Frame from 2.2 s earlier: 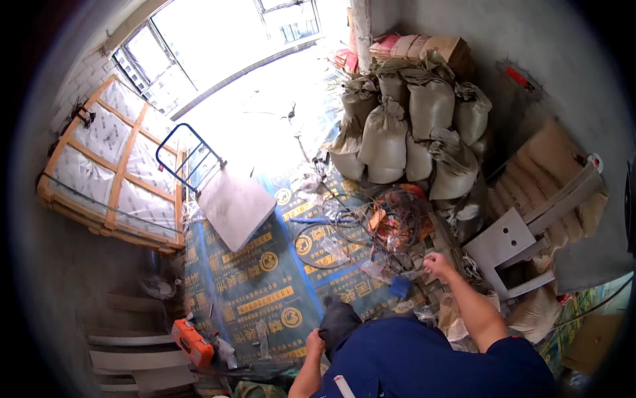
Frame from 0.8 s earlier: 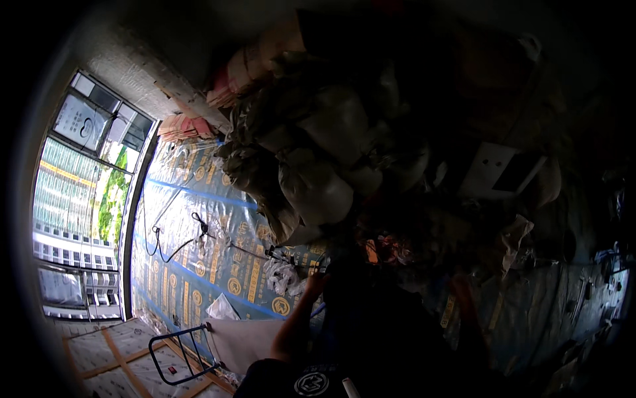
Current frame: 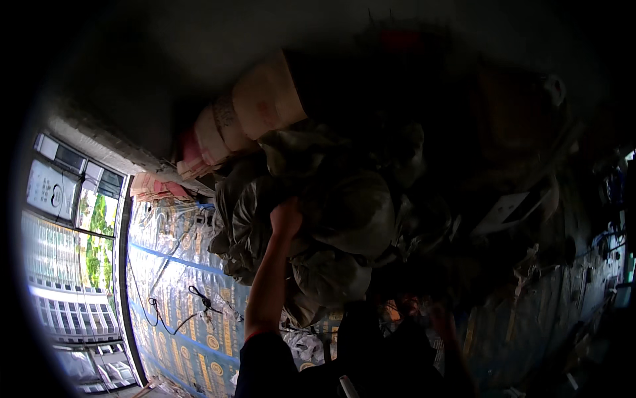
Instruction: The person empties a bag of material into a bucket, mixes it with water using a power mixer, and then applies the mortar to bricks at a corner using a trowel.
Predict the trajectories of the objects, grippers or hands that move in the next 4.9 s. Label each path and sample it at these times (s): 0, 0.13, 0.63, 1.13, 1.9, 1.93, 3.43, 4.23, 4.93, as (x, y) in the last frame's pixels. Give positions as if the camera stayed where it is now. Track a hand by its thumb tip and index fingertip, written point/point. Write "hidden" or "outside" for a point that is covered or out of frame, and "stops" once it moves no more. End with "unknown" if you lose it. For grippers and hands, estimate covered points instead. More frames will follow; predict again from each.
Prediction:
grey-green woven sack of sand: (350, 213) (346, 210) (347, 206) (351, 221) (352, 245) (352, 243) (348, 282) (345, 282) (425, 329)
left hand: (297, 209)/(296, 200) (300, 196)/(305, 193) (351, 250)/(349, 229) (325, 238)/(311, 201) (344, 265)/(348, 251) (347, 262)/(350, 248) (285, 309)/(295, 311) (297, 321)/(299, 329) (375, 353)/(371, 356)
right hand: (432, 310)/(432, 305) (411, 281)/(410, 275) (358, 204)/(351, 213) (360, 217)/(358, 229) (317, 298)/(329, 298) (320, 298)/(330, 297) (349, 217)/(352, 210) (348, 220)/(350, 228) (467, 357)/(465, 359)

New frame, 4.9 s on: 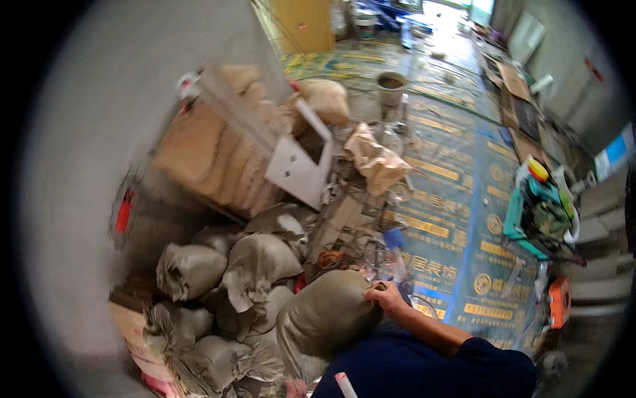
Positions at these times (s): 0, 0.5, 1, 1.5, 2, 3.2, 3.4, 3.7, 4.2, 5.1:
grey-green woven sack of sand: (326, 316) (473, 240) (506, 165) (496, 90) (466, 56) (435, 49) (432, 48) stops
left hand: (297, 377)/(304, 379) (445, 246)/(437, 261) (497, 133)/(490, 138) (485, 75)/(482, 79) (454, 48)/(455, 51) (411, 62)/(413, 67) (408, 62)/(411, 65) (409, 61)/(406, 64) (408, 62)/(408, 67) (409, 64)/(410, 69)
right hand: (365, 294)/(369, 296) (514, 286)/(513, 293) (538, 232)/(536, 235) (531, 129)/(531, 134) (500, 74)/(503, 75) (467, 39)/(471, 39) (465, 38)/(469, 38) stops

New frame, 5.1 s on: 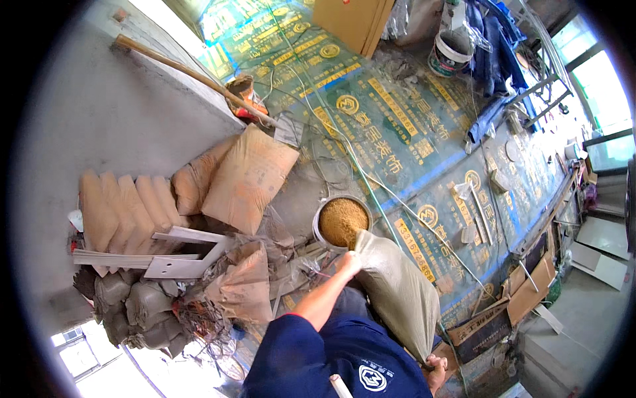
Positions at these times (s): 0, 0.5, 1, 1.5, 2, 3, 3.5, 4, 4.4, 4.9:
grey-green woven sack of sand: (400, 289) (403, 289) (402, 287) (399, 288) (378, 282) (374, 275) hidden hidden hidden hidden
left hand: (361, 257)/(360, 260) (363, 259)/(362, 261) (365, 258)/(363, 260) (372, 279)/(367, 279) (394, 314)/(393, 313) (415, 286)/(411, 286) (440, 161)/(438, 165) (428, 135)/(425, 141) (418, 73)/(416, 79) (397, 34)/(397, 40)
right hand: (437, 363)/(440, 370) (435, 361)/(437, 367) (438, 357)/(438, 361) (430, 343)/(435, 348) (440, 367)/(440, 366) (509, 307)/(507, 306) (531, 245)/(528, 244) (512, 110)/(512, 112) (458, 40)/(455, 40) (466, 0)/(465, 2)

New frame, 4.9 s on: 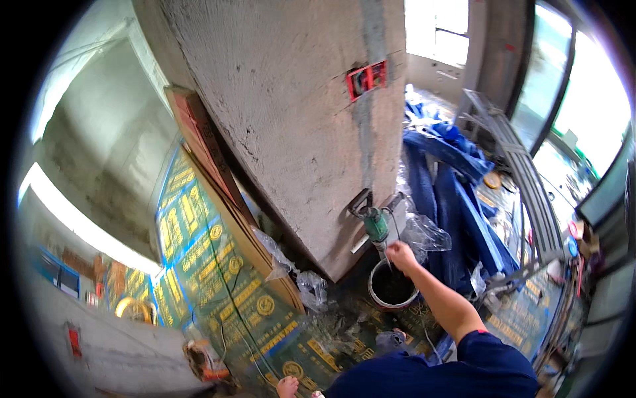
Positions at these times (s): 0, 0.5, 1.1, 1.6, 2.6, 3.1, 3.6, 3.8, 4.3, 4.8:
green electric power mixer: (376, 225) (376, 226) (423, 273) (450, 298) outside outside outside outside outside outside
left hand: (287, 375)/(290, 377) outside outside outside outside outside outside outside outside outside
right hand: (381, 254)/(381, 256) (358, 199)/(359, 201) (426, 257)/(432, 259) (467, 295)/(472, 296) outside outside unknown

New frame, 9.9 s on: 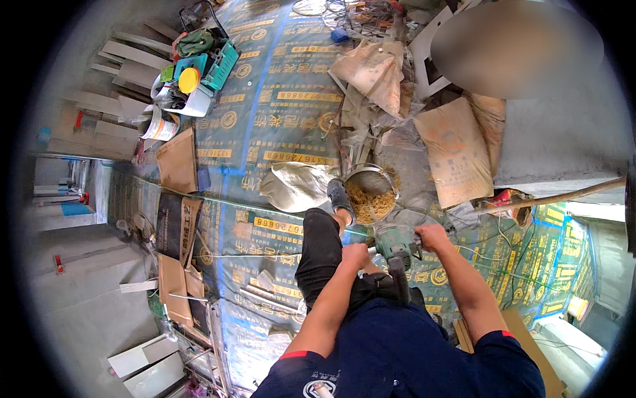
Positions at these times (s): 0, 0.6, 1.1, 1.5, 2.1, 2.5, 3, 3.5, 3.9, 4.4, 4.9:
green electric power mixer: (395, 243) (397, 244) (394, 244) (399, 244) (398, 246) (393, 247) (391, 245) (391, 248) (388, 248) (385, 255) (382, 257)
left hand: (366, 259)/(360, 256) (368, 255)/(364, 256) (367, 257)/(363, 257) (370, 256)/(367, 256) (368, 258)/(365, 258) (364, 260)/(361, 257) (362, 260)/(360, 257) (362, 260)/(361, 257) (362, 263)/(357, 259) (357, 266)/(352, 263) (355, 266)/(351, 263)
right hand: (423, 241)/(420, 237) (426, 243)/(423, 237) (423, 243)/(421, 238) (430, 244)/(425, 238) (427, 246)/(424, 241) (425, 248)/(420, 242) (421, 243)/(418, 238) (422, 243)/(419, 240) (421, 249)/(418, 244) (414, 259)/(411, 254) (412, 263)/(409, 256)

